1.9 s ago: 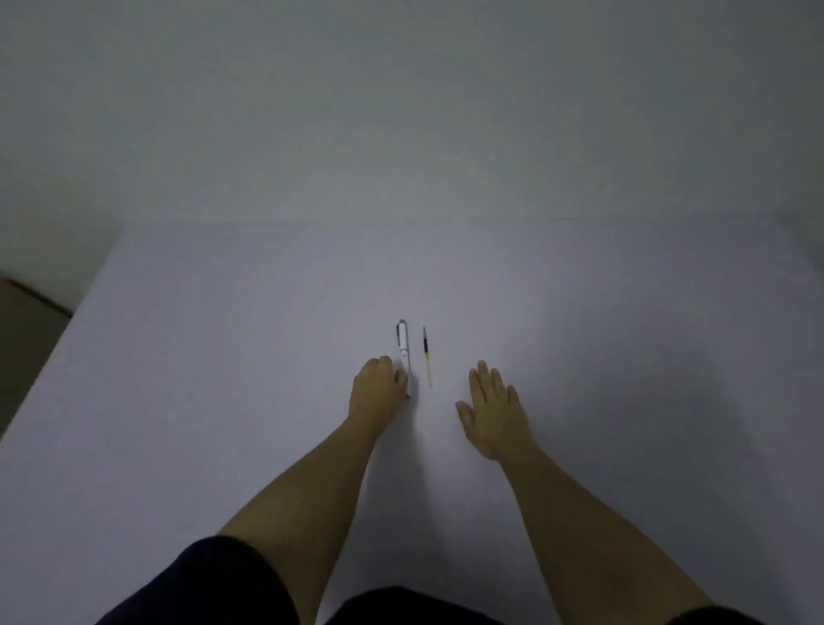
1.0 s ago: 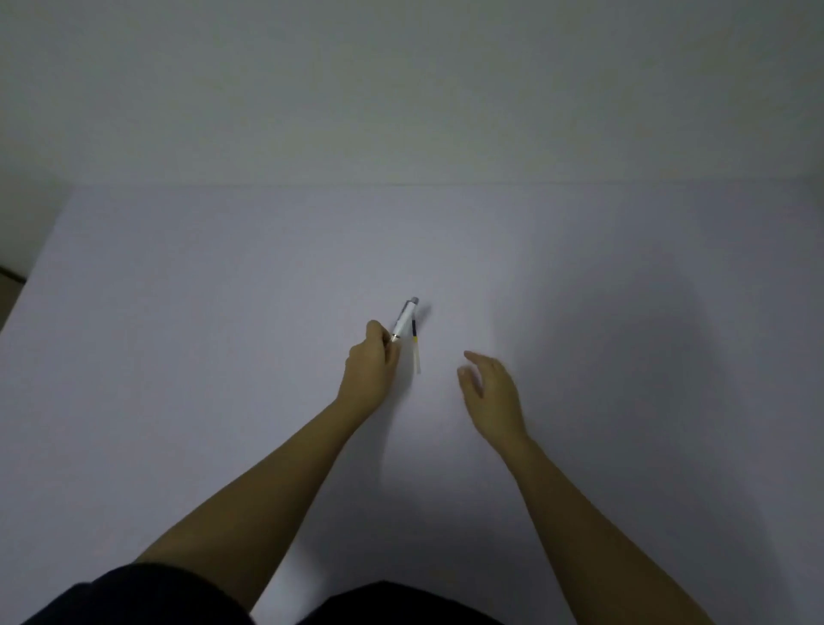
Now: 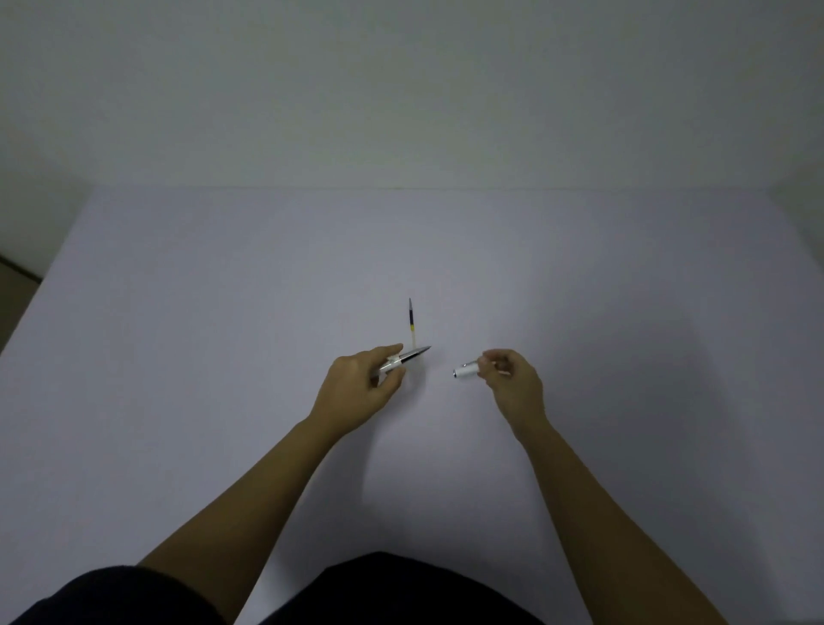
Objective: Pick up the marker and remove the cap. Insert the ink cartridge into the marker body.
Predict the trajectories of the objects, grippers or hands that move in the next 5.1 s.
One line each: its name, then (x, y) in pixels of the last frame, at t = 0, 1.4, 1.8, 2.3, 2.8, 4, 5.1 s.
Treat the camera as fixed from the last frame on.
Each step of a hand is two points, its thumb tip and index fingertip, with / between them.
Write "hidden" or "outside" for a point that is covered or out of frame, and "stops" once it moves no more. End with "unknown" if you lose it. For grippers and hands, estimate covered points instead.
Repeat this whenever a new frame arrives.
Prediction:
white marker barrel: (388, 367) (404, 362) (401, 360) (402, 354) (399, 354) (398, 351) (390, 357)
white marker cap with clip: (469, 370) (460, 394) stops
silver marker tip section: (415, 353) (434, 357) (429, 355) (439, 344) (438, 343) (435, 339) (470, 301)
left hand: (400, 366)/(400, 350) (417, 364)/(419, 349) (414, 363)/(416, 349) (417, 359)/(415, 342) (413, 360)/(414, 347) (406, 351)/(410, 346) (399, 357)/(402, 361)
right hand: (480, 361)/(481, 359) (437, 355)/(436, 358) (428, 351)/(429, 353) (430, 351)/(425, 330) (433, 344)/(429, 336) (434, 340)/(438, 330) (482, 292)/(480, 288)

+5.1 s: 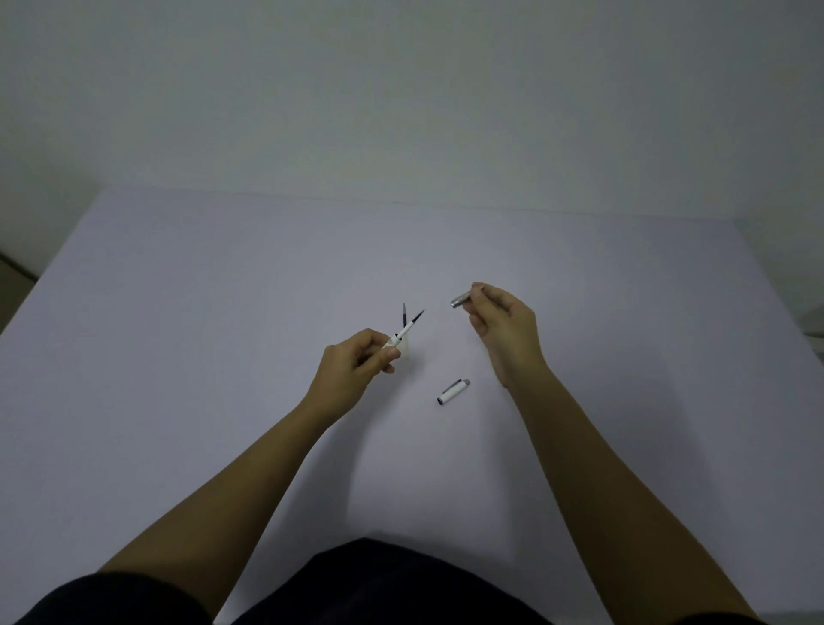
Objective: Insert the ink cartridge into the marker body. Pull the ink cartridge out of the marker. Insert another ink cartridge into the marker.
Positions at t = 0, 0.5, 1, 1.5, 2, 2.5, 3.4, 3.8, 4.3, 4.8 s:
white marker barrel: (388, 347) (387, 342) (382, 342) (382, 340) (371, 323) (370, 317) (353, 314) (358, 328) (376, 325) (379, 313)
silver marker tip section: (462, 299) (467, 402) (459, 397) (452, 394) stops
white ink cartridge: (411, 323) (410, 320) (406, 320) (404, 319) (426, 339) stops
black and yellow ink cartridge: (404, 321) (404, 321) (404, 321) (404, 321) (404, 321) (404, 321) (396, 315) (405, 287) (415, 284) (406, 292)
left hand: (395, 348)/(398, 351) (390, 344)/(395, 342) (386, 343)/(389, 341) (389, 343)/(393, 341) (377, 323)/(380, 325) (374, 317)/(377, 316) (358, 314)/(360, 314) (362, 329)/(367, 322) (375, 326)/(386, 312) (381, 314)/(383, 315)
right hand: (473, 292)/(472, 288) (471, 393)/(477, 394) (470, 393)/(475, 396) (411, 317)/(408, 311) (429, 315)/(434, 316) (425, 320)/(433, 324) (402, 323)/(408, 313) (409, 294)/(413, 289) (420, 287)/(426, 283) (407, 286)/(401, 294)

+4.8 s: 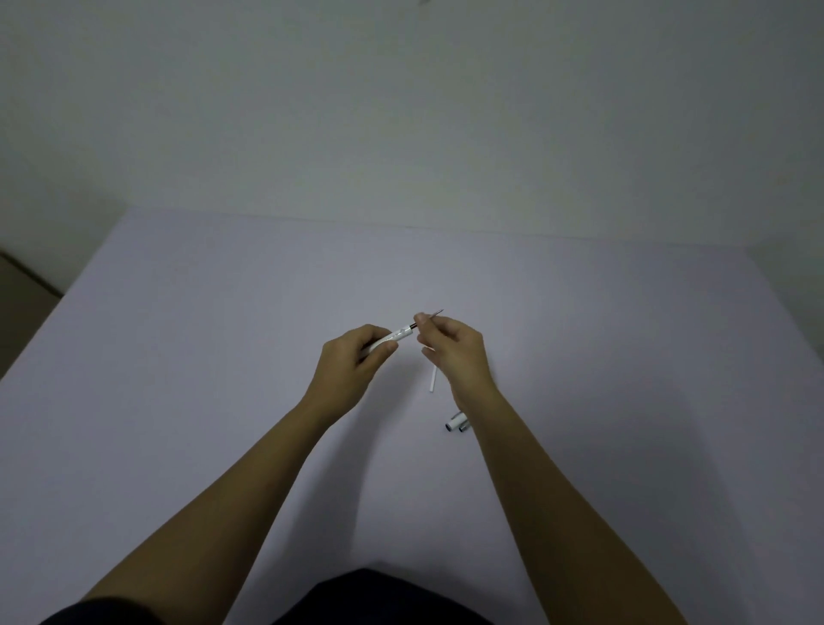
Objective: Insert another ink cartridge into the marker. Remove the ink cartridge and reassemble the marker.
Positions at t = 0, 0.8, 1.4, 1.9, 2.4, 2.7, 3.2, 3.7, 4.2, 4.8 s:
white marker barrel: (389, 339) (390, 338) (396, 348) (395, 366) (401, 364) (406, 360) (401, 365) (401, 372) (403, 357) (406, 353)
silver marker tip section: (465, 425) (467, 426) (469, 387) (471, 349) (453, 351) (437, 356) (427, 364) (427, 369) (433, 355) (438, 351)
black and yellow ink cartridge: (417, 323) (422, 320) (428, 330) (428, 355) (433, 357) hidden hidden hidden hidden hidden
left hand: (391, 340)/(393, 342) (392, 337)/(397, 344) (397, 347)/(400, 353) (397, 368)/(401, 368) (403, 366)/(409, 367) (403, 360)/(409, 359) (396, 365)/(402, 369) (398, 368)/(404, 378) (400, 361)/(407, 348) (404, 356)/(412, 345)
right hand: (417, 313)/(412, 321) (472, 417)/(485, 420) (483, 427)/(492, 421) (481, 345)/(490, 345) (462, 344)/(471, 338) (441, 355)/(442, 352) (434, 367)/(431, 360) (438, 369)/(433, 359) (436, 339)/(436, 361) (441, 332)/(439, 360)

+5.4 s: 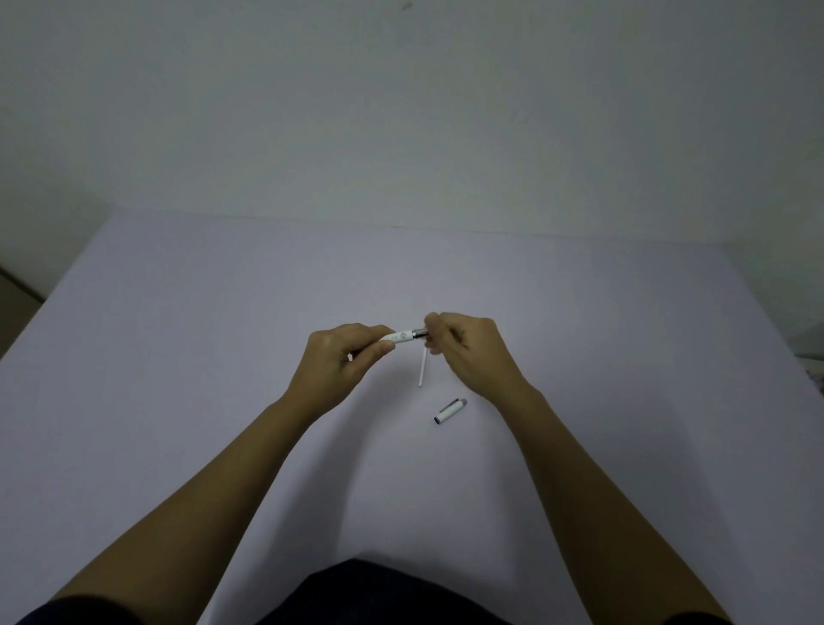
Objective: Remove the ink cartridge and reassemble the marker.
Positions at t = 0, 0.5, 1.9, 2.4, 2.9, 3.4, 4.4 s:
white marker barrel: (393, 339) (390, 339) (394, 345) (388, 340) (381, 344) (368, 355) (381, 362)
white marker cap with clip: (451, 411) (451, 411) (451, 411) (451, 411) (449, 410) (442, 359) (411, 337)
silver marker tip section: (421, 332) (424, 331) (426, 340) (419, 334) (418, 333) (401, 346) hidden
left hand: (387, 341)/(394, 330) (386, 342)/(393, 334) (391, 348)/(400, 337) (383, 342)/(390, 332) (379, 346)/(386, 339) (366, 358)/(374, 353) (384, 362)/(384, 365)
right hand: (426, 314)/(421, 334) (422, 330)/(423, 334) (429, 318)/(437, 349) (433, 313)/(422, 319) (451, 399)/(471, 400) (451, 354)/(457, 351) (419, 327)/(420, 320)

